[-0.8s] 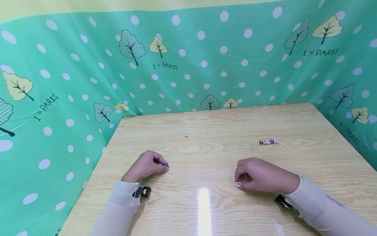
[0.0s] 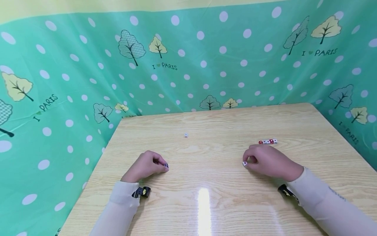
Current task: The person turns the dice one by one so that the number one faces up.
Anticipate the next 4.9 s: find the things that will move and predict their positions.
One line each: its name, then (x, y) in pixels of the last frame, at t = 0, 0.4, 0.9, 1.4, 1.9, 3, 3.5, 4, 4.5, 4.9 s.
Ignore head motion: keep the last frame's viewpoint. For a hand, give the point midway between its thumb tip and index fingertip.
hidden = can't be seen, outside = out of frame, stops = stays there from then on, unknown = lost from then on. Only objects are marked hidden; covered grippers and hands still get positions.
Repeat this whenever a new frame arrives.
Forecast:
white die: (245, 163) (252, 151) (258, 144) stops
white die: (186, 135) (186, 135) (186, 135) (186, 135) (186, 135) (186, 135) (186, 135) (189, 139) (205, 150) (220, 166)
right hand: (245, 166) (251, 154) (257, 146) (257, 144) (257, 145) (207, 143) (189, 139) (188, 142) (205, 153) (220, 170)

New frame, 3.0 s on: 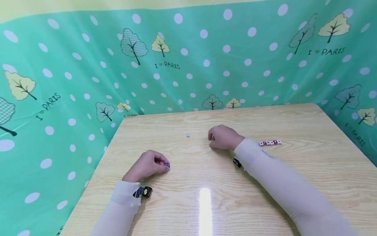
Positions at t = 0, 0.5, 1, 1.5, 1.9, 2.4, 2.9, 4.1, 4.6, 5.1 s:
white die: (188, 135) (188, 135) (191, 139) (208, 150) (223, 167) (241, 187) stops
right hand: (209, 143) (191, 139) (191, 142) (207, 154) (223, 171) (241, 191) (238, 192) (234, 193) (236, 191) (239, 191)

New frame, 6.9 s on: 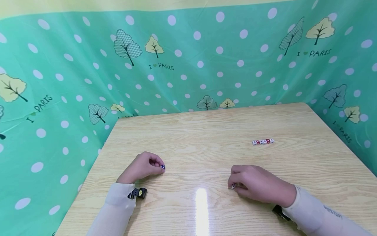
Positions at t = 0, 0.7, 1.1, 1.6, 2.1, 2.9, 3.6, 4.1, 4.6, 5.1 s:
right hand: (230, 191) (234, 188) (234, 189) (245, 181) (236, 186) (232, 191) (233, 191) (233, 191) (233, 191) (237, 191)

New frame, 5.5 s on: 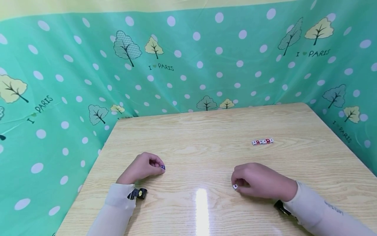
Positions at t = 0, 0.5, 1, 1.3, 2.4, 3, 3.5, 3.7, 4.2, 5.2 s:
white die: (235, 186) (240, 168) (245, 152) (248, 148) (251, 142) stops
blue die: (163, 167) (163, 167) (162, 167) (163, 167) (163, 167) (163, 167) (162, 168) (162, 168) (166, 169) (193, 180)
left hand: (160, 172) (160, 172) (160, 172) (160, 172) (160, 172) (161, 172) (160, 172) (160, 172) (164, 173) (191, 184)
right hand: (234, 189) (239, 170) (245, 155) (247, 150) (250, 145) (249, 147) (245, 157) (245, 158) (243, 160) (241, 164)

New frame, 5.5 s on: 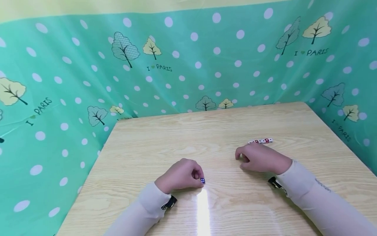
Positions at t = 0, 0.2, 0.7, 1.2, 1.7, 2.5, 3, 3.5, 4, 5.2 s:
blue die: (203, 180) (205, 180) (204, 180) (204, 180) (204, 180) (204, 180) (204, 180) (234, 174) stops
left hand: (200, 185) (201, 184) (185, 179) (169, 168) (164, 164) (170, 169) (185, 173) (192, 181) (190, 184) (180, 177)
right hand: (239, 164) (239, 164) (227, 168) (208, 178) (204, 182) (229, 177) (239, 169) (234, 176) stops

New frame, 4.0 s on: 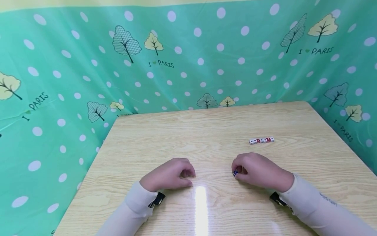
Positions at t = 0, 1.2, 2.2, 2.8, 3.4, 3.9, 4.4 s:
left hand: (191, 183) (181, 176) (188, 182) (189, 179) (182, 172) (181, 174) (182, 175)

